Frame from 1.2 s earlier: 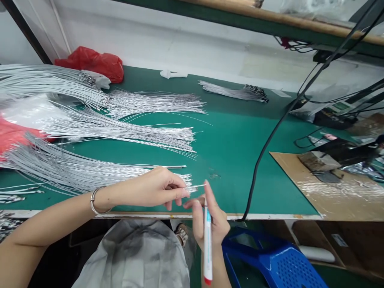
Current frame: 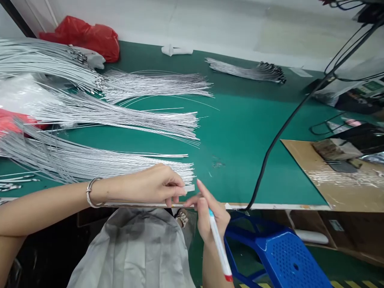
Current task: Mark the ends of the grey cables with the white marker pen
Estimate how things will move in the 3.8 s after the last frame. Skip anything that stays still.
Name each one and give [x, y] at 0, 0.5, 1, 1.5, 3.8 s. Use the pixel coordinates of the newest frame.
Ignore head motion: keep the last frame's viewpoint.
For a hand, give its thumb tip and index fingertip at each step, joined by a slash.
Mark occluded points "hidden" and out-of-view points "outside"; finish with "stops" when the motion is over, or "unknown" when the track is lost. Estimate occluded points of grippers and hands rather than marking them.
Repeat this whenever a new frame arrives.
white marker pen with red end: [219, 242] [240, 222] [222, 217] [219, 215] [212, 216]
small bunch of grey cables: [186, 189] [181, 195] [182, 193] [182, 193] [135, 104]
left hand: [187, 194]/[178, 208] [181, 198]/[175, 207] [182, 197]/[175, 203] [181, 197]/[175, 204] [119, 98]/[127, 104]
right hand: [199, 197]/[194, 181] [231, 198]/[217, 191] [199, 192]/[195, 203] [198, 191]/[194, 200] [196, 190]/[189, 180]

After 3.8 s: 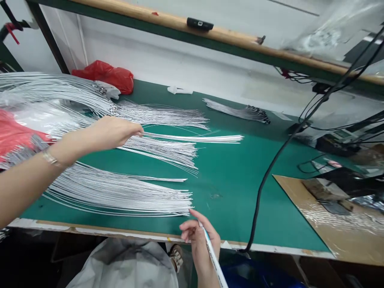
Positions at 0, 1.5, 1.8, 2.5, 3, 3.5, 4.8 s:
white marker pen with red end: [213, 256] [215, 250] [214, 260] [211, 276] [222, 274] [209, 287] [224, 260]
small bunch of grey cables: hidden [163, 190] [176, 220] [191, 218] [190, 233] [195, 221] [183, 227]
left hand: [135, 130]/[140, 134] [159, 190]/[153, 200] [173, 226]/[163, 233] [190, 222]/[176, 236] [192, 236]/[184, 244] [198, 224]/[189, 238] [182, 231]/[176, 238]
right hand: [197, 224]/[190, 211] [200, 218]/[196, 206] [195, 213]/[187, 221] [196, 229]/[201, 212] [193, 226]/[195, 248] [197, 233]/[203, 211] [197, 227]/[197, 242]

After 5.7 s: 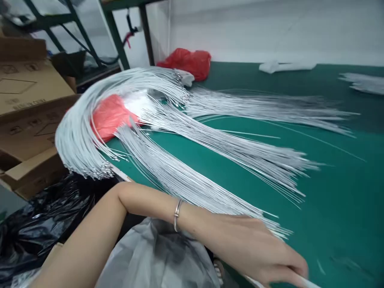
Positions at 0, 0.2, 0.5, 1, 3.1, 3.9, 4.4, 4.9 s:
small bunch of grey cables: [307, 282] [282, 256] [245, 243] [245, 242] [245, 111] hidden hidden hidden
left hand: [288, 280]/[270, 278] [293, 274]/[275, 276] [248, 246]/[244, 253] [245, 245]/[242, 252] [227, 111]/[228, 113] [215, 171]/[207, 167] [213, 174]/[201, 177] [205, 184]/[200, 175]

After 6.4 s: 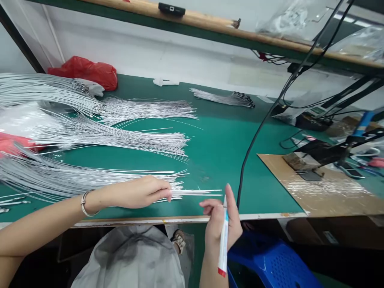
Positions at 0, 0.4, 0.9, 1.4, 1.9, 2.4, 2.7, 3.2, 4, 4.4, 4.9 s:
white marker pen with red end: [224, 238] [200, 238] [207, 233] [207, 235] [208, 232] [210, 227] [209, 231] [204, 238] [202, 229] [204, 229] [203, 247]
small bunch of grey cables: [174, 193] [182, 194] [181, 208] [179, 213] [180, 207] [175, 202] [177, 203] [183, 204] [181, 202] [179, 202] [189, 196]
left hand: [173, 194]/[166, 206] [181, 196]/[171, 207] [179, 212]/[165, 219] [178, 216]/[173, 229] [180, 214]/[173, 222] [179, 208]/[172, 211] [179, 206]/[179, 205] [187, 210]/[184, 212] [185, 206]/[170, 215] [179, 205]/[167, 213] [189, 202]/[180, 214]
right hand: [216, 202]/[223, 184] [191, 205]/[197, 188] [185, 206]/[187, 217] [184, 208]/[186, 223] [186, 202]/[188, 220] [189, 199]/[189, 217] [189, 198]/[188, 218] [185, 205]/[185, 220] [184, 199]/[186, 210] [186, 200]/[189, 213] [191, 206]/[194, 186]

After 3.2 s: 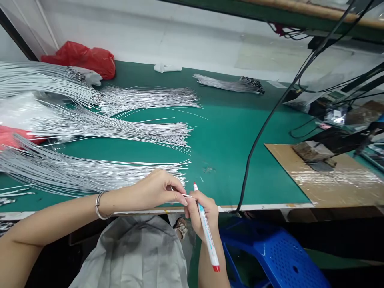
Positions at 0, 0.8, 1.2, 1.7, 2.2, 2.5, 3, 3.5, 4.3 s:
white marker pen with red end: [206, 229] [204, 220] [206, 220] [205, 237] [207, 224] [208, 226] [226, 223] [216, 221] [215, 221]
small bunch of grey cables: [185, 195] [183, 193] [181, 193] [191, 188] [186, 201] [184, 200] [180, 199] stops
left hand: [189, 201]/[186, 203] [186, 197]/[172, 206] [181, 196]/[168, 204] [190, 194]/[181, 205] [188, 200]/[175, 211] [188, 203]/[178, 211] [179, 201]/[172, 208] stops
right hand: [186, 197]/[187, 211] [186, 191]/[187, 201] [188, 191]/[191, 204] [193, 198]/[196, 177] [189, 198]/[188, 207] [189, 197]/[191, 211] [211, 199]/[205, 203] [194, 199]/[193, 210] [193, 199]/[192, 212]

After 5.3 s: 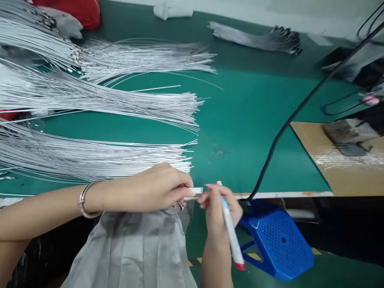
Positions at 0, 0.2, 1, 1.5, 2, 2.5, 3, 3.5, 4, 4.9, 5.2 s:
white marker pen with red end: [230, 227] [181, 251] [216, 217] [240, 214] [247, 220] [249, 225] [201, 209] [317, 243] [289, 246] [245, 232] [239, 228]
small bunch of grey cables: [193, 191] [232, 208] [58, 122] [104, 95] hidden hidden hidden hidden hidden hidden hidden
small bunch of grey cables: hidden hidden hidden hidden [143, 151] [141, 139] [162, 180] [174, 179] [198, 185] stops
left hand: [189, 192]/[184, 203] [199, 207]/[197, 220] [94, 129]/[105, 136] [132, 93]/[133, 98] [140, 157]/[136, 154] [137, 140]/[136, 148] [157, 189]/[151, 192] [171, 180]/[159, 191] [194, 190]/[184, 199] [198, 194]/[186, 199] [198, 192]/[190, 197]
right hand: [209, 190]/[203, 188] [183, 190]/[184, 200] [206, 184]/[184, 168] [235, 188]/[216, 179] [236, 190]/[222, 183] [230, 188]/[219, 184] [185, 168]/[176, 177] [338, 201]/[351, 160] [277, 199]/[261, 148] [210, 187]/[205, 202] [207, 180]/[203, 202]

